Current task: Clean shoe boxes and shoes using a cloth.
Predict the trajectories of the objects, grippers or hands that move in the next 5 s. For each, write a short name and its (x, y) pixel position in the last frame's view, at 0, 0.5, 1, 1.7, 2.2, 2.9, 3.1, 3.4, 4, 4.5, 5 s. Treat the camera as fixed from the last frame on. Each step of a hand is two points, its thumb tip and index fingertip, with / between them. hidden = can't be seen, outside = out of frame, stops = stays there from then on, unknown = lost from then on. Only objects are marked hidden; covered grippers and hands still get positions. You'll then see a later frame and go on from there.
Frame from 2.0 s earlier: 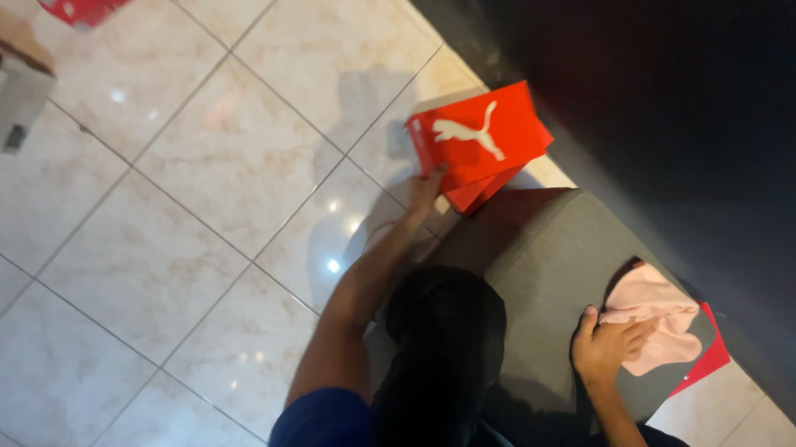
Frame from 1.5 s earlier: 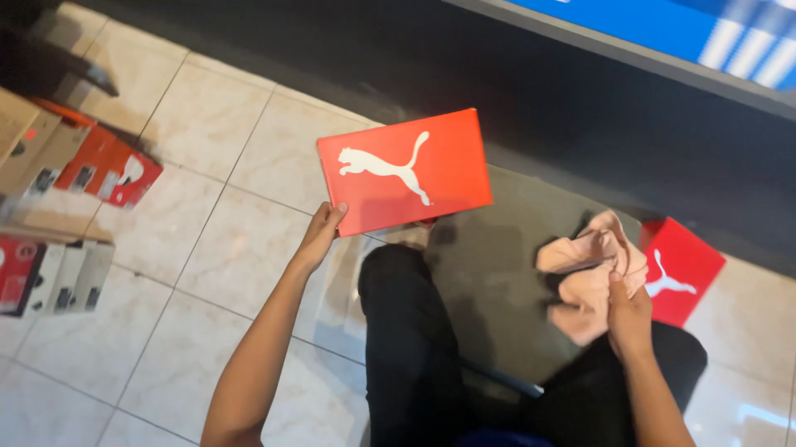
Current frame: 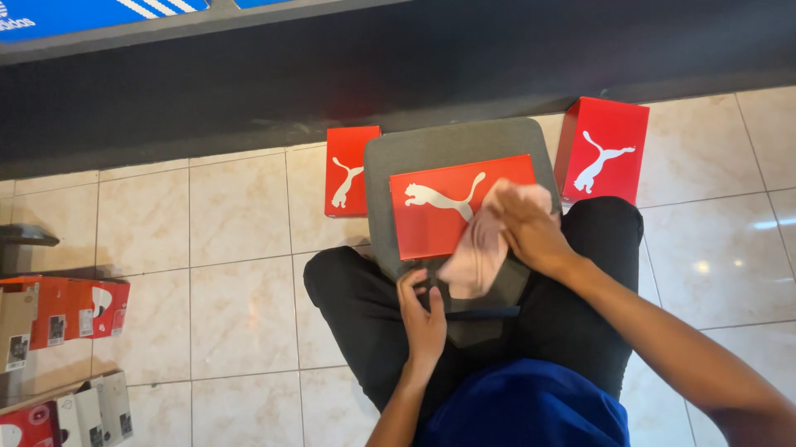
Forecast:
red Puma shoe box: (458, 205) (458, 205) (458, 205) (458, 205) (460, 214) (482, 207) (482, 215) (466, 207) (464, 212) (469, 208) (461, 219)
pink cloth: (488, 242) (518, 289) (497, 355) (446, 142) (467, 216) (452, 212) (440, 212) (462, 205) (451, 205) (423, 214) (469, 224)
left hand: (432, 286)/(424, 272) (459, 305)/(461, 293) (484, 354)/(471, 343) (404, 209)/(396, 214) (460, 219)/(454, 186) (395, 219)/(380, 187) (395, 203)/(385, 185) (415, 218)/(394, 187) (399, 200)/(385, 185) (368, 189)/(382, 183) (406, 205)/(390, 183)
right hand: (499, 232)/(491, 207) (531, 256)/(514, 259) (527, 334)/(514, 309) (546, 173)/(547, 166) (474, 207)/(477, 169) (411, 231)/(397, 199) (403, 201)/(390, 175) (494, 169)/(517, 142) (477, 156)/(497, 157) (393, 207)/(386, 190) (501, 177)/(524, 157)

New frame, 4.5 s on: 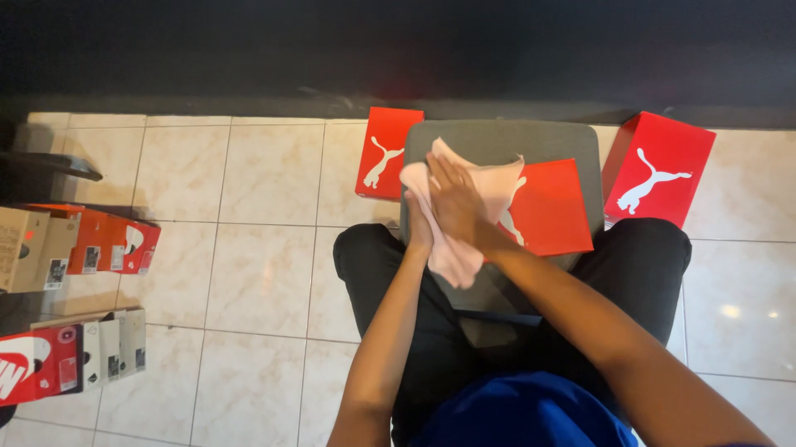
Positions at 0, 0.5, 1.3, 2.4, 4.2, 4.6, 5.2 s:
red Puma shoe box: (512, 209) (500, 219) (504, 219) (472, 209) (476, 185) (477, 181) (509, 184)
pink cloth: (460, 209) (505, 225) (519, 273) (501, 228) (550, 191) (551, 199) (461, 200)
left hand: (409, 176)/(423, 171) (444, 197)/(431, 173) (459, 219)/(464, 214) (449, 202)/(438, 182) (463, 254)/(473, 243) (425, 179)/(415, 176) (406, 197)/(419, 213)
right hand: (430, 197)/(426, 179) (546, 182)/(574, 164) (527, 267)/(565, 234) (501, 159)/(515, 156) (536, 163)/(558, 149) (540, 231)/(534, 209) (450, 197)/(444, 163)

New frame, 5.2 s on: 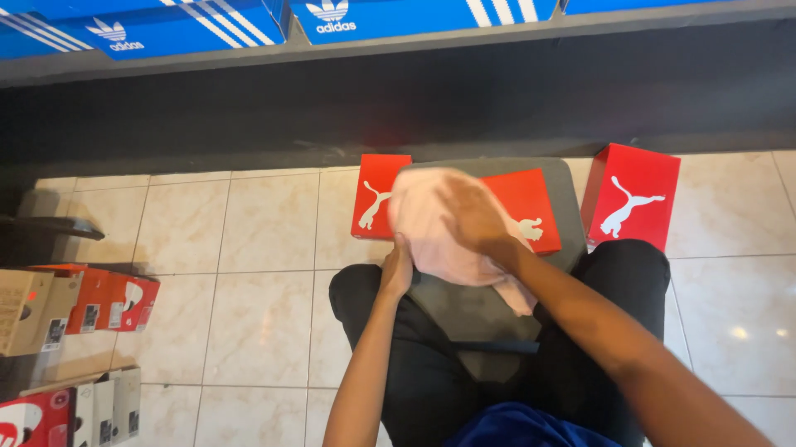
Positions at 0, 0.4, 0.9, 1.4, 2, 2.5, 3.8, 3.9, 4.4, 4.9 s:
red Puma shoe box: (491, 214) (488, 217) (487, 215) (487, 218) (488, 217) (462, 218) (475, 240) (481, 245) stops
pink cloth: (448, 231) (451, 232) (444, 235) (452, 242) (467, 236) (510, 227) (500, 213) (502, 197) (478, 217) (499, 193)
left hand: (396, 231)/(409, 245) (391, 230)/(401, 238) (391, 229)/(402, 235) (390, 229)/(407, 236) (395, 225)/(410, 231) (417, 231)/(413, 233) (447, 248)/(438, 238) (443, 248)/(439, 239) (429, 251)/(439, 245) (430, 252)/(441, 250)
right hand: (437, 229)/(429, 197) (433, 227)/(428, 200) (427, 239)/(418, 220) (436, 243)/(430, 208) (452, 237)/(444, 206) (512, 194)/(527, 170) (507, 217)/(524, 215) (507, 192)/(529, 178) (440, 239)/(441, 198) (483, 207)/(494, 185)

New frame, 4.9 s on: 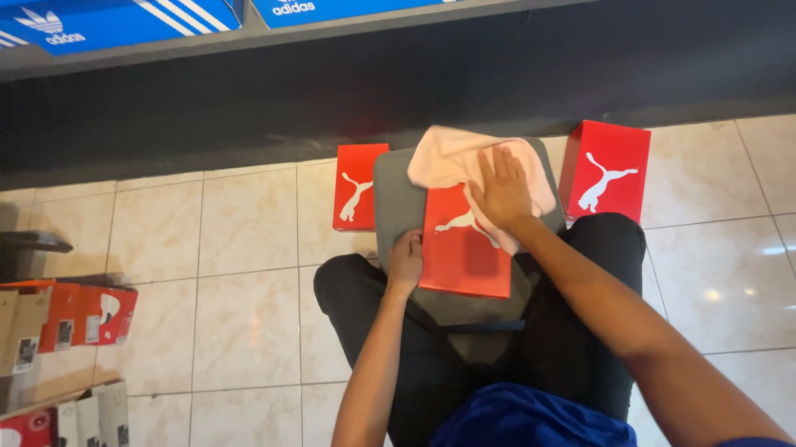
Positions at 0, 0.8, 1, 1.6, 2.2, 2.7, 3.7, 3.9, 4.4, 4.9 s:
red Puma shoe box: (466, 232) (467, 238) (466, 232) (467, 229) (484, 237) (460, 214) (464, 207) (461, 207) (466, 203) (461, 209)
pink cloth: (483, 174) (467, 185) (460, 185) (474, 227) (663, 218) (519, 243) (429, 270) (488, 251) (439, 199) (437, 253)
left hand: (415, 237)/(427, 234) (415, 237)/(427, 235) (414, 237)/(428, 235) (420, 231)/(422, 234) (542, 288)/(534, 263) (416, 250)/(400, 227) (395, 223)/(404, 226) (392, 225)/(405, 227) (392, 227)/(413, 231) (381, 223)/(397, 225)
right hand: (467, 189)/(478, 166) (503, 190)/(497, 174) (461, 204)/(461, 173) (488, 263)/(485, 237) (658, 236)/(655, 233) (537, 247)/(536, 235) (447, 283)/(443, 278) (513, 264)/(512, 262) (463, 211)/(455, 199) (471, 272)/(468, 272)

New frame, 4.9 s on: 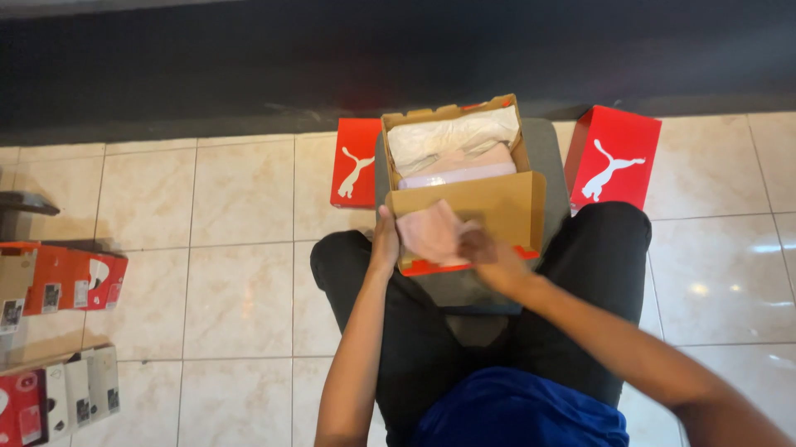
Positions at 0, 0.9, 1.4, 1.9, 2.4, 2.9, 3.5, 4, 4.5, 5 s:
red Puma shoe box: (461, 186) (455, 180) (453, 172) (451, 170) (450, 170) (458, 169) (452, 174) (455, 175) stops
pink cloth: (434, 232) (408, 223) (508, 199) (427, 220) (494, 193) (430, 215) (436, 232) (423, 205) (485, 237) (416, 222)
left hand: (380, 197)/(395, 201) (372, 195)/(384, 199) (375, 191)/(393, 194) (372, 187)/(384, 189) (375, 183)/(388, 187) (376, 183)/(392, 186) (380, 192)/(388, 192) stops
right hand: (467, 253)/(465, 253) (413, 247)/(403, 240) (519, 199)/(518, 193) (415, 252)/(409, 246) (496, 189)/(492, 183) (409, 240)/(405, 234) (449, 255)/(431, 243) (430, 209)/(416, 197) (494, 244)/(483, 249) (404, 244)/(399, 225)

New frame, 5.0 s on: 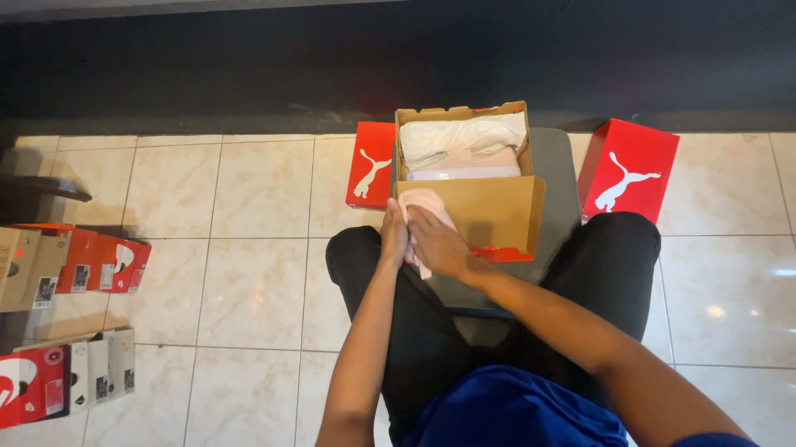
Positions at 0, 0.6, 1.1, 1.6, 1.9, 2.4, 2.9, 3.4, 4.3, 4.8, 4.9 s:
red Puma shoe box: (468, 183) (467, 172) (463, 179) (464, 183) (470, 192) (483, 198) (470, 154) (471, 168) (468, 170) (491, 168) (491, 168)
pink cloth: (424, 223) (440, 244) (492, 228) (476, 210) (477, 210) (579, 213) (690, 362) (626, 354) (622, 341) (560, 339) (556, 334)
pink shoe with pale lilac sole: (464, 166) (464, 166) (464, 166) (462, 163) (459, 168) (640, 150) (737, 274) (649, 282) (642, 269) (535, 283) (518, 284)
left hand: (390, 193)/(397, 195) (391, 188)/(400, 190) (386, 186)/(400, 190) (387, 189)/(403, 190) (392, 189)/(409, 192) (377, 198)/(421, 211) (448, 161)/(450, 148) (525, 196)/(525, 181) (434, 182)/(456, 126) (526, 198)/(542, 159) (505, 238)/(525, 222)
right hand: (412, 245)/(408, 226) (448, 260)/(433, 250) (493, 210)/(504, 213) (434, 187)/(424, 163) (442, 198)/(434, 174) (634, 193)/(641, 141) (769, 334)/(739, 311) (693, 349)/(718, 340) (698, 295)/(660, 265) (592, 288)/(615, 285) (555, 273)/(561, 270)

